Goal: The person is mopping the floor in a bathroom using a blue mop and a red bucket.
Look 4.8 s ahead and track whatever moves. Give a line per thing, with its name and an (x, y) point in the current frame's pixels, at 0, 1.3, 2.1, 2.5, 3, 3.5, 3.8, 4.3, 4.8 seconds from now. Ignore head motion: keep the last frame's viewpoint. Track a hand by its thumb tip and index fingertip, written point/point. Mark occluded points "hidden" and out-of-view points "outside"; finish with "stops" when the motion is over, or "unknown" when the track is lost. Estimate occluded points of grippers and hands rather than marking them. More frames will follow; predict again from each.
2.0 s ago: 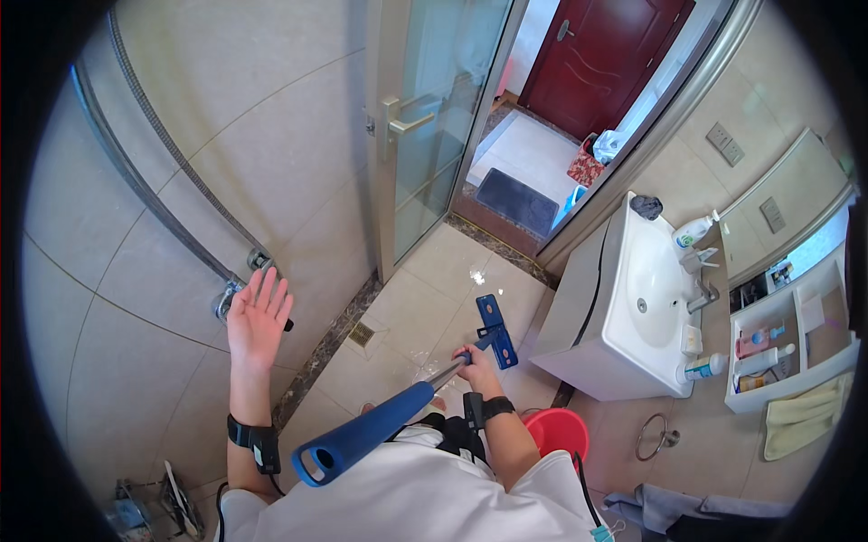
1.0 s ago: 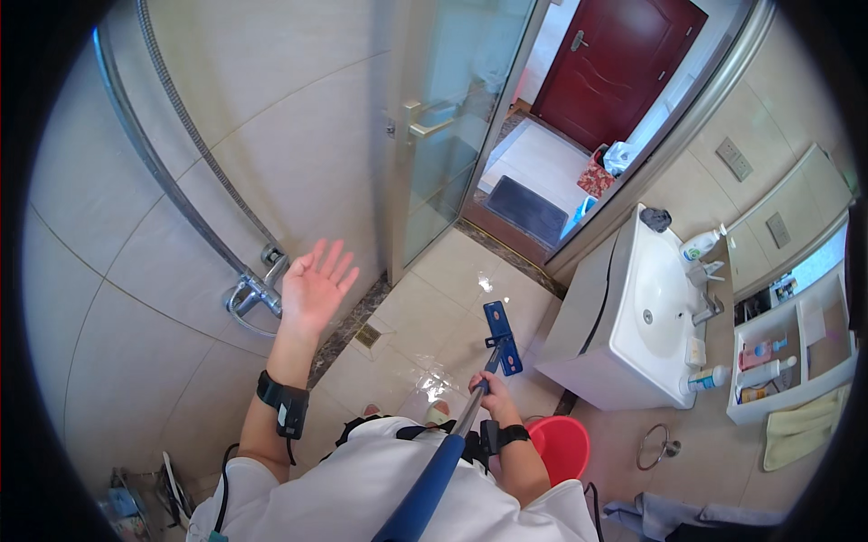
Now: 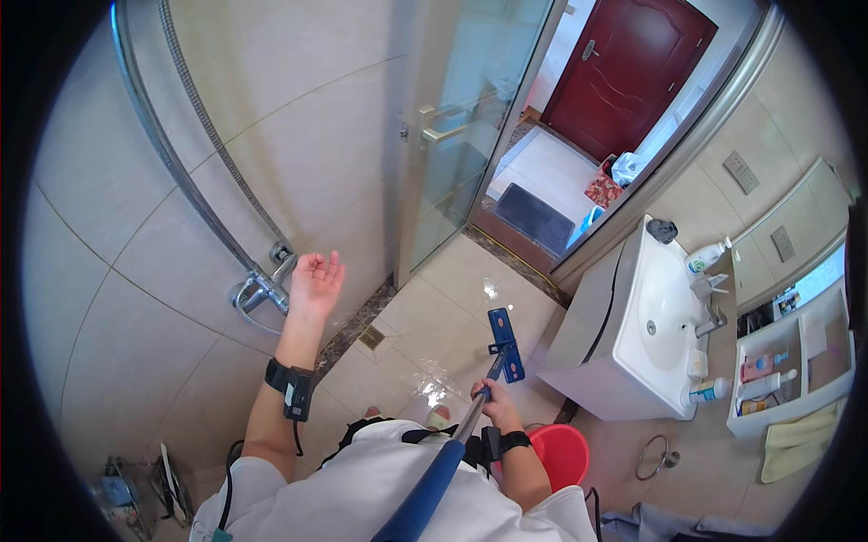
left hand: (316, 254)/(317, 258) (322, 265)/(321, 270) (328, 267)/(327, 272) (328, 269)/(327, 273) (329, 272)/(329, 275) (331, 279)/(338, 263) (332, 282)/(339, 264) (330, 263)/(333, 265) (336, 259)/(340, 261)

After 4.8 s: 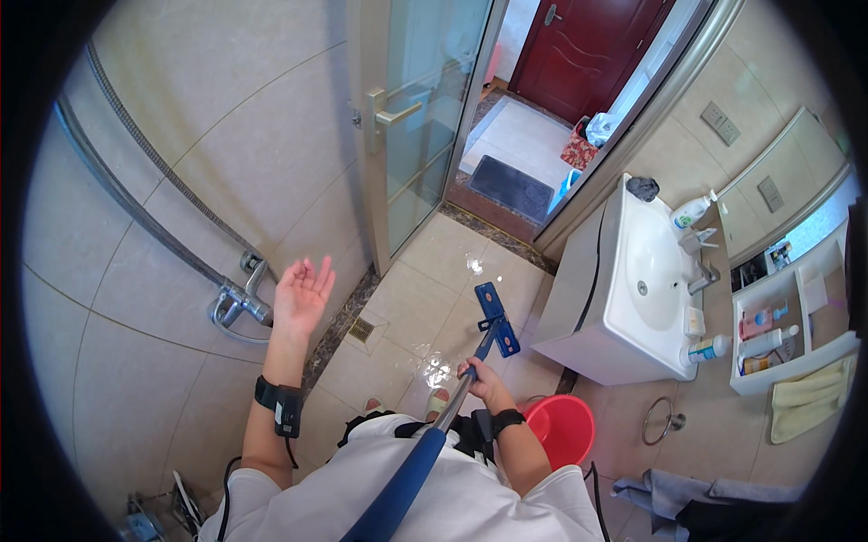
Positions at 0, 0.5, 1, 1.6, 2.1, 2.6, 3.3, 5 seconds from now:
blue flat mop: (471, 373) (470, 374) (471, 375) (450, 346) (493, 295) (503, 263) (458, 270) (301, 382)
left hand: (299, 262)/(303, 263) (305, 271)/(307, 274) (297, 255)/(300, 258) (269, 399)/(340, 380) (334, 346)/(321, 322) (425, 267)/(406, 270) (279, 366)/(254, 376) (113, 484)/(112, 488)
right hand: (466, 359)/(467, 362) (467, 359)/(467, 364) (467, 359)/(468, 364) (456, 327)/(458, 331) (475, 302)/(478, 308) (482, 279)/(483, 280) (433, 287)/(433, 288) (315, 379)/(313, 381)

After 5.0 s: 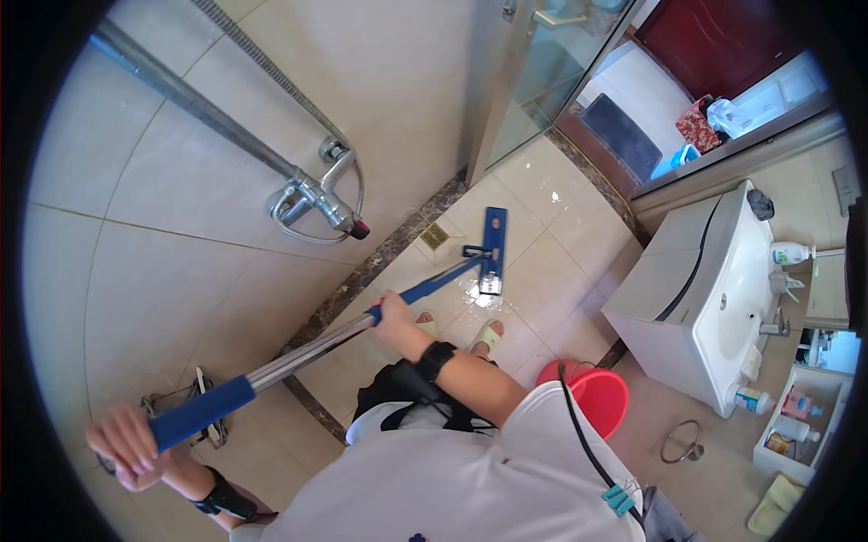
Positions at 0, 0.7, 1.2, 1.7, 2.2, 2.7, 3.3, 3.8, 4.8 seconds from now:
blue flat mop: (376, 316) (395, 316) (318, 324) (514, 340) (505, 343) (488, 371) (377, 354) (306, 378) (229, 448)
left hand: (121, 467)/(120, 464) (126, 407)/(123, 404) unknown
right hand: (383, 296)/(380, 299) (416, 295)/(415, 297) (325, 304)/(323, 304) (492, 315)/(489, 317) (481, 317)/(478, 319) (454, 333)/(453, 338) (371, 315)/(371, 318) (323, 338)/(324, 344) (366, 231)/(368, 205)

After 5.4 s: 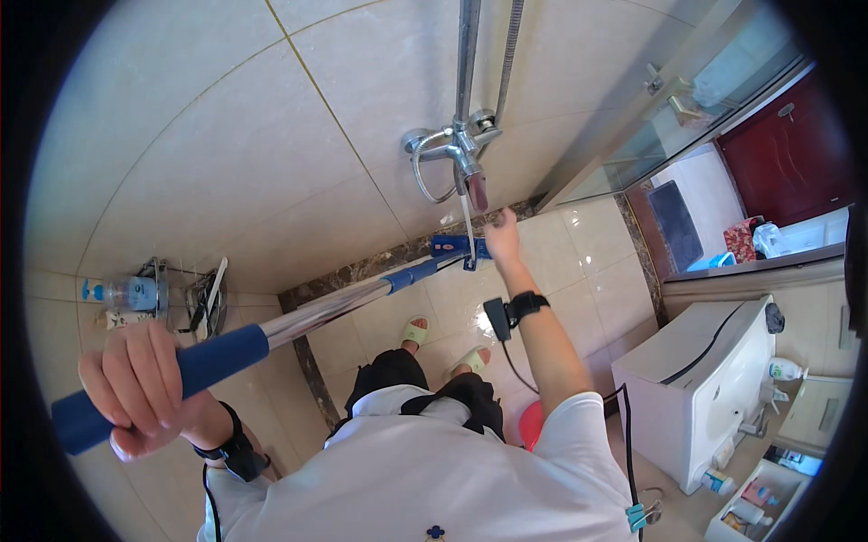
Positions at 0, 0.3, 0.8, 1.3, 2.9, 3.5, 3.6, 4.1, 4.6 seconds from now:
blue flat mop: (399, 280) (403, 294) (400, 296) (392, 292) (380, 351) (336, 349) (340, 346) (329, 377) (360, 402)
left hand: (128, 444)/(123, 418) (144, 467)/(137, 441) (109, 429)/(109, 416) (79, 365)/(82, 359) (328, 394)/(323, 375) (292, 375)/(285, 361) (302, 371)/(293, 360) (244, 431)/(234, 419) (222, 482)/(214, 472)
right hand: (486, 227)/(499, 210) (425, 290)/(413, 304) (417, 280)/(415, 281) (409, 280)/(408, 281) (437, 319)/(436, 318) (378, 318)/(375, 317) (384, 325)/(381, 323) (556, 302)/(568, 294) (570, 278)/(579, 267)

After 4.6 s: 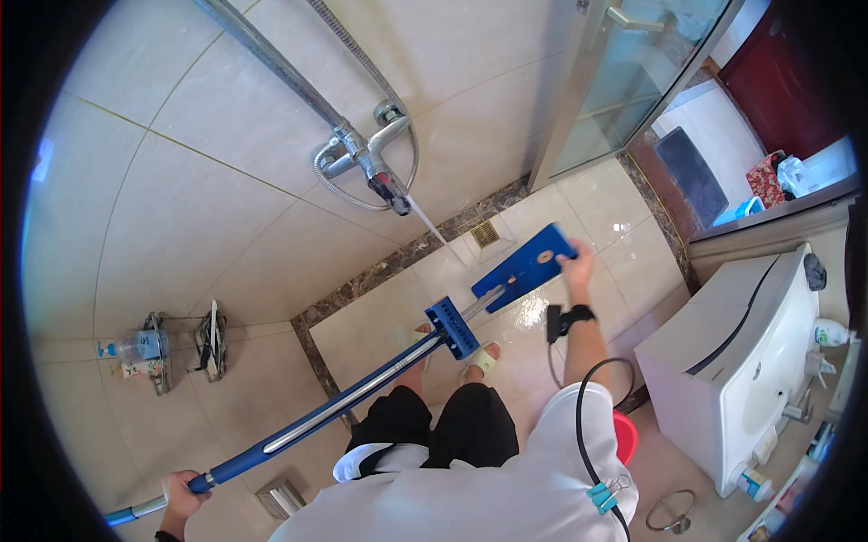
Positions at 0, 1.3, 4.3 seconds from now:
blue flat mop: (298, 430) (320, 368) (251, 329)
left hand: (208, 496)/(201, 488) (285, 433)/(282, 419) (84, 413)/(93, 410)
right hand: (557, 262)/(565, 248) (351, 335)/(355, 335) (336, 285)/(339, 289)

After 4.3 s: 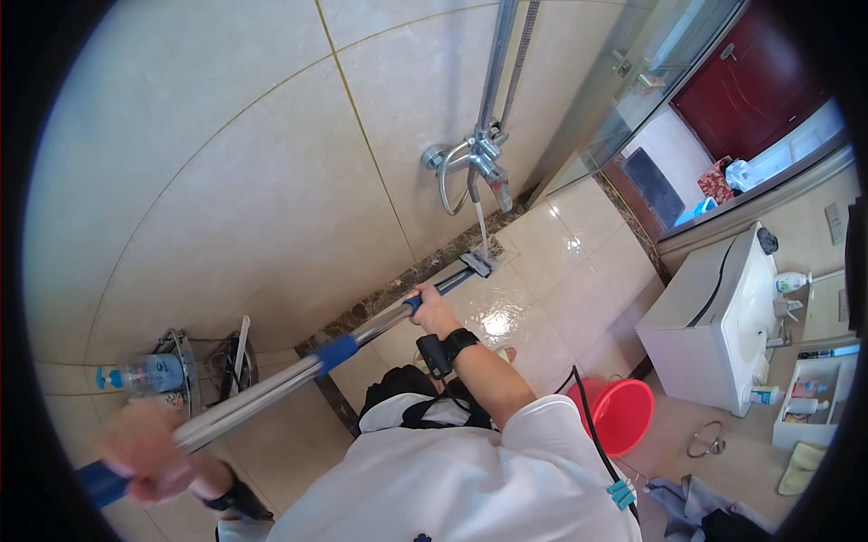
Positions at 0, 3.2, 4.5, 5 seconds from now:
blue flat mop: (393, 316) (445, 326) (412, 341) (442, 328)
right hand: (413, 285)/(417, 289) (462, 291)/(466, 294) (423, 306)/(426, 309) (448, 297)/(452, 300)

